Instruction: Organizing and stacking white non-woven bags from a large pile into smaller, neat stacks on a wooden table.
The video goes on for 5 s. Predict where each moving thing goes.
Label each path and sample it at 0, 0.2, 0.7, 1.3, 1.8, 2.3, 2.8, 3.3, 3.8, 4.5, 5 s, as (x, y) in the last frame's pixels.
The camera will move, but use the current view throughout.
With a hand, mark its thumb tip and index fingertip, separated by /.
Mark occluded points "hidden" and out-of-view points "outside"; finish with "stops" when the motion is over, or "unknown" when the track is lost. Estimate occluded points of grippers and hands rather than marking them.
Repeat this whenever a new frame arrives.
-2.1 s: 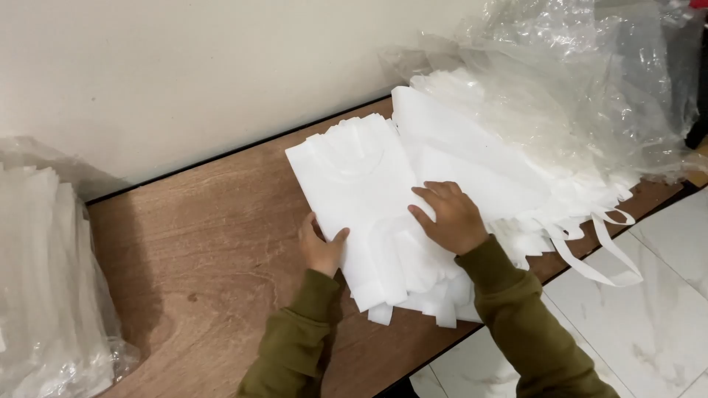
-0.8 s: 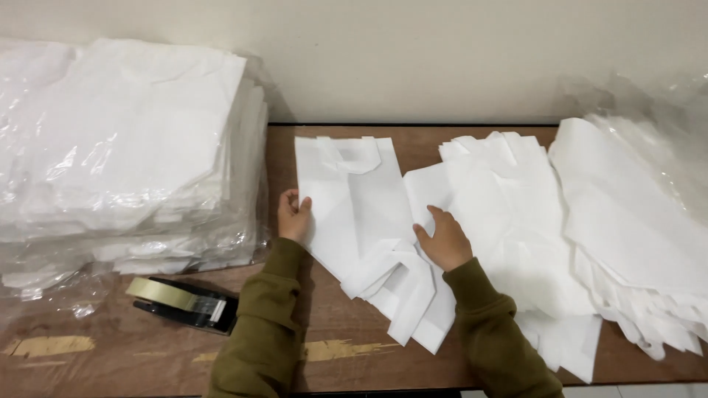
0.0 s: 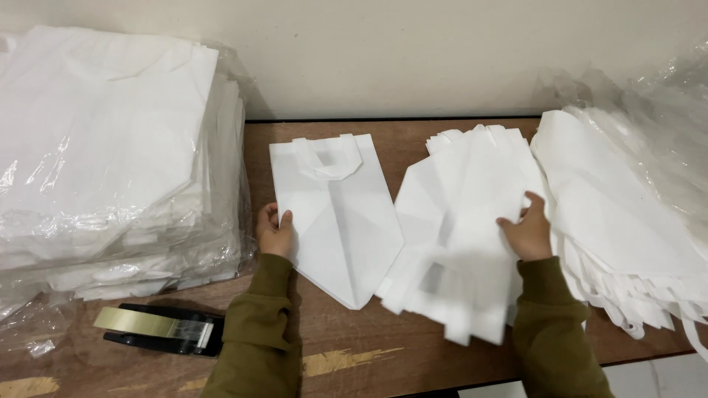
white non-woven bag: (335, 216) (338, 218) (348, 221) (350, 217) (355, 219) (351, 205) (363, 204) (364, 198) stops
white non-woven bag: (454, 243) (489, 207) (484, 200) stops
left hand: (287, 214)/(278, 208) (291, 216)/(284, 208) (311, 225)/(286, 209) (310, 223)/(293, 211) (311, 238)/(286, 225) (300, 227)/(301, 220) (327, 233)/(318, 222) (327, 232)/(318, 223) (422, 229)/(410, 222) (442, 238)/(424, 227) (434, 227)/(423, 221)
right hand: (501, 218)/(533, 194) (542, 183)/(560, 155) (543, 165)/(552, 152) (401, 236)/(409, 223) (397, 232)/(419, 214) (402, 227)/(401, 222) (406, 232)/(412, 221) (410, 229)/(412, 214) (541, 216)/(544, 210) (525, 220)/(547, 221) (551, 216)/(557, 200)

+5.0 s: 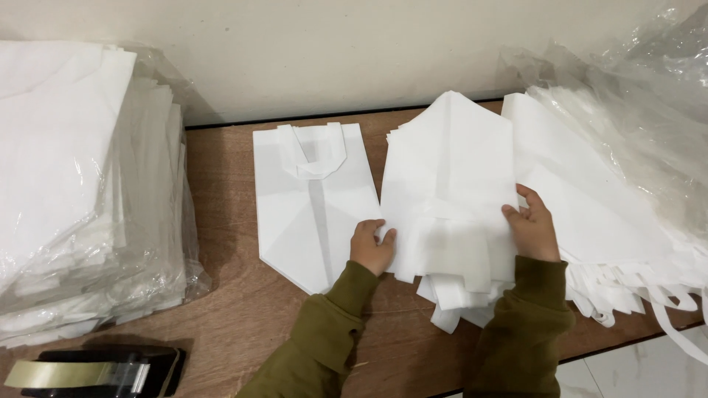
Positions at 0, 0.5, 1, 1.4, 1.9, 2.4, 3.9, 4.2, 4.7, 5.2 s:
white non-woven bag: (448, 193) (451, 183) (324, 206) (314, 206) (313, 204) (317, 208) (316, 215) stops
white non-woven bag: hidden hidden (452, 187) (452, 187) (452, 187) (452, 187) (452, 187) (457, 197) (387, 201) (441, 218)
left hand: (392, 231)/(382, 224) (378, 216)/(371, 194) (263, 235)/(254, 218) (263, 248)/(256, 236) (264, 247)/(247, 236) (271, 246)/(258, 239) (434, 241)/(409, 238) (430, 248)/(414, 237) (400, 246)/(379, 237) (406, 238)/(397, 225)
right hand: (516, 208)/(522, 190) (516, 197)/(528, 177) (380, 231)/(396, 200) (369, 239)/(371, 229) (370, 238)/(385, 216) (375, 234)/(378, 224) (523, 245)/(518, 233) (504, 256)/(497, 241) (493, 260)/(501, 256) (511, 237)/(521, 232)

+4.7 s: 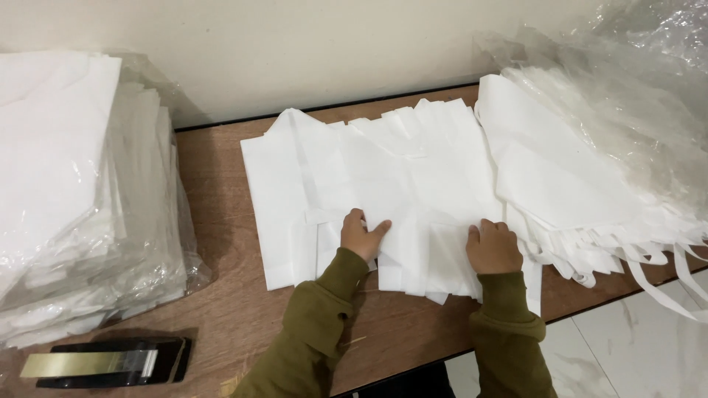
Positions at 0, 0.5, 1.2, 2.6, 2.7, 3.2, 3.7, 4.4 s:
white non-woven bag: (371, 182) (422, 195) (318, 140) (305, 207) (307, 207) (301, 216) (302, 220) (300, 209)
left hand: (384, 223)/(365, 217) (388, 213)/(380, 203) (252, 179)/(229, 166) (272, 242)/(248, 224) (274, 245)/(247, 225) (255, 235)/(231, 234) (262, 243)/(238, 224) (261, 240)/(240, 224)
right hand: (473, 230)/(482, 227) (488, 206)/(498, 202) (381, 195)/(404, 187) (368, 226)/(372, 210) (367, 220)/(375, 209) (352, 222)/(363, 207) (353, 227)/(365, 200) (359, 223)/(356, 207)

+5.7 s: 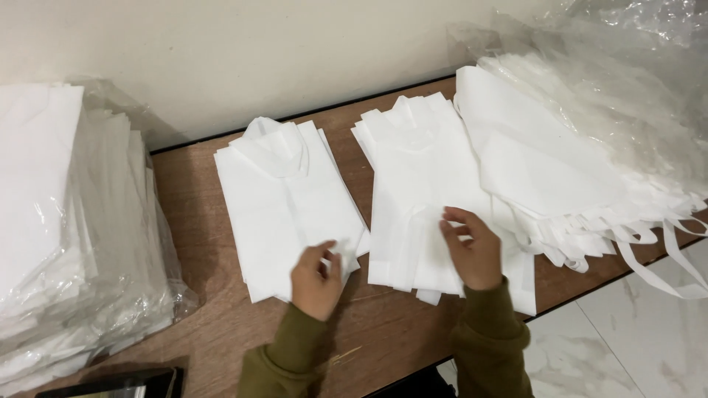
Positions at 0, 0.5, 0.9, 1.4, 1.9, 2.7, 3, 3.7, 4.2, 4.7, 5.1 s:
white non-woven bag: (426, 219) (441, 220) (433, 237) (431, 268) (324, 203) (291, 205) (289, 205) (290, 197) stops
left hand: (337, 257)/(335, 244) (392, 278)/(368, 258) (390, 290)/(386, 273) (382, 323)/(382, 278) (268, 299)/(256, 241) (253, 267)/(232, 250) (251, 269)/(230, 254) (237, 253)/(224, 245) (258, 265)/(251, 253) (264, 266)/(257, 257) (289, 251)/(287, 243)
right hand: (442, 224)/(446, 210) (505, 271)/(520, 261) (508, 281)/(518, 269) (530, 325)/(533, 281) (426, 260)/(434, 205) (360, 240)/(361, 227) (358, 238)/(359, 225) (349, 234)/(357, 218) (352, 235)/(346, 229) (353, 237)/(346, 230) (369, 219)/(365, 209)

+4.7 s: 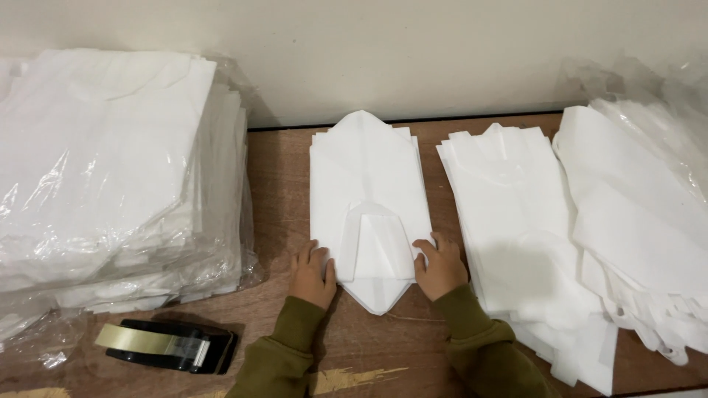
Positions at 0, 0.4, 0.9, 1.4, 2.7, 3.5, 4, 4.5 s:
white non-woven bag: (507, 205) (507, 205) (503, 206) (483, 216) (424, 127) (368, 215) (369, 213) (375, 212)
left hand: (331, 262)/(325, 252) (362, 255)/(360, 246) (514, 260)/(470, 245) (475, 252)/(457, 233) (349, 167)/(339, 147) (328, 254)/(306, 226) (325, 246)/(307, 231) (334, 250)/(327, 231)
right hand: (422, 256)/(416, 247) (445, 243)/(442, 232) (545, 232)/(542, 225) (547, 239)/(545, 227) (515, 169)/(528, 145) (432, 248)/(433, 227) (428, 242)/(434, 229) (431, 248)/(436, 228)

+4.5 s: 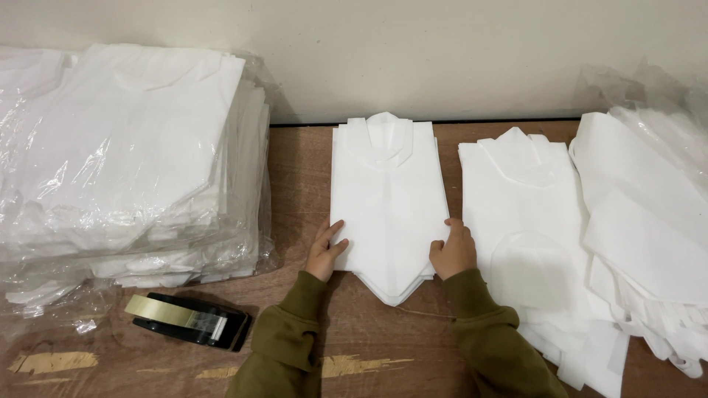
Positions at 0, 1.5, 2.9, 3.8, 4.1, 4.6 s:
white non-woven bag: (388, 205) (402, 198) stops
white non-woven bag: (644, 205) (644, 205) (623, 218) (537, 251) (537, 252) (574, 182)
left hand: (346, 239)/(341, 221) (369, 256)/(362, 248) (522, 227)/(517, 232) (507, 238)/(490, 216) (506, 235)/(501, 212) (517, 179)/(502, 143)
right hand: (441, 242)/(447, 223) (432, 247)/(423, 239) (635, 278)/(650, 275) (599, 311)/(633, 317) (610, 312)/(603, 300) (661, 255)/(686, 221)

